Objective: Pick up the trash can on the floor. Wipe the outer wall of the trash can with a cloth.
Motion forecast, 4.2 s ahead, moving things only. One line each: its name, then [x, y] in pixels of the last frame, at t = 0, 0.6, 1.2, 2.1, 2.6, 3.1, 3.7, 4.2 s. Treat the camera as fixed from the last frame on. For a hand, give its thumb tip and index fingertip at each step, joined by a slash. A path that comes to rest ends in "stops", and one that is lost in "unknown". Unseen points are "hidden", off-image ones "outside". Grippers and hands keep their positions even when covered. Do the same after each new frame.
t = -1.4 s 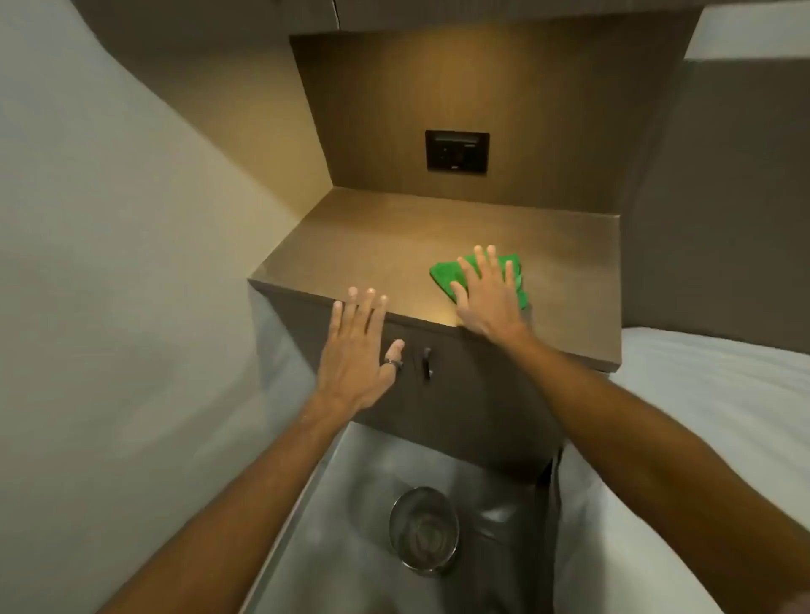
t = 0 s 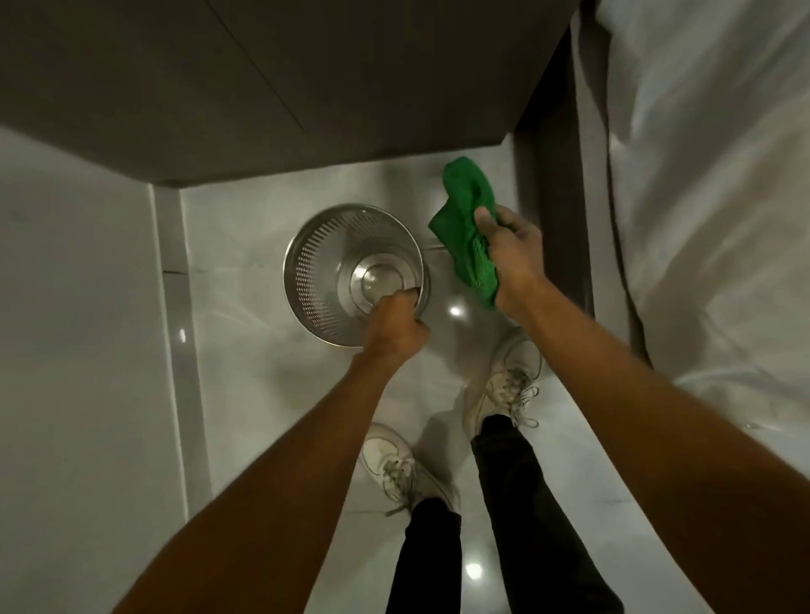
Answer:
green cloth: [466, 228] [365, 255] [338, 256] [335, 275] [387, 264] [366, 264] [356, 244] [382, 274]
perforated metal trash can: [356, 275] [274, 288] [265, 318] [289, 327] [300, 324] [303, 334] [309, 329] [329, 343]
left hand: [415, 327]/[416, 314] [291, 323]/[264, 282] [259, 357]/[245, 335] [275, 395]/[268, 362] [289, 390]/[280, 360] [290, 376]/[279, 353] [269, 332]/[281, 317] [304, 369]/[300, 343]
right hand: [481, 215]/[469, 215] [369, 241]/[366, 231] [328, 261]/[328, 240] [320, 285]/[318, 268] [372, 281]/[374, 261] [356, 284]/[353, 266] [356, 248]/[356, 230] [376, 287]/[382, 265]

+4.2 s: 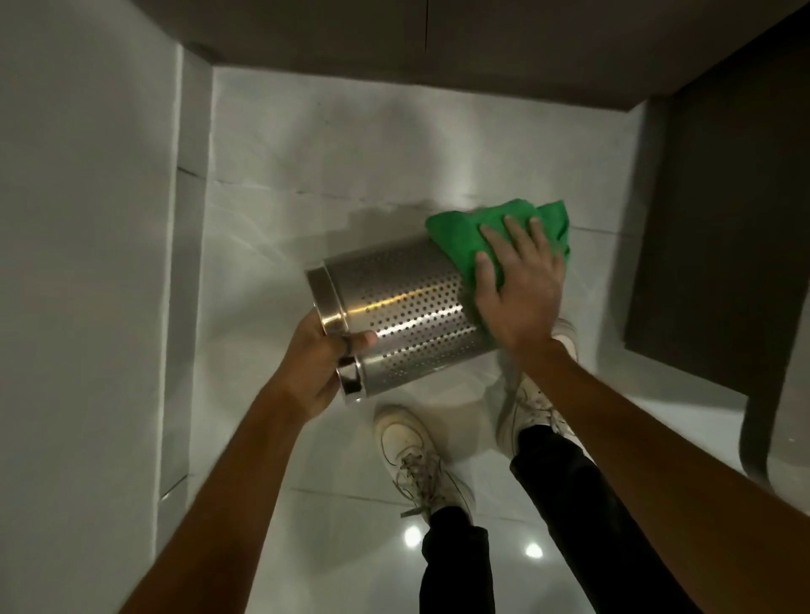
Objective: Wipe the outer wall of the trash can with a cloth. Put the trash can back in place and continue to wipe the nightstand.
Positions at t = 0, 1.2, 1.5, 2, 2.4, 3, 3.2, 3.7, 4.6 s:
green cloth: [494, 237] [405, 269] [499, 236] [417, 250] [504, 244] [375, 274] [483, 253] [546, 301] hidden
perforated metal trash can: [408, 311] [422, 284] [405, 306] [428, 293] [398, 311] [429, 320] [412, 323] [354, 259] hidden
left hand: [374, 338]/[369, 303] [389, 379]/[391, 344] [369, 329]/[372, 309] [388, 360]/[389, 319] [357, 348]/[360, 320] [372, 389]/[372, 364] [370, 375]/[360, 342] [404, 321]/[394, 307] unknown
right hand: [484, 252]/[493, 225] [400, 305]/[386, 270] [486, 257]/[492, 228] [403, 277]/[408, 240] [494, 264]/[499, 240] [374, 301]/[373, 274] [490, 249]/[495, 235] [569, 283]/[559, 264] unknown

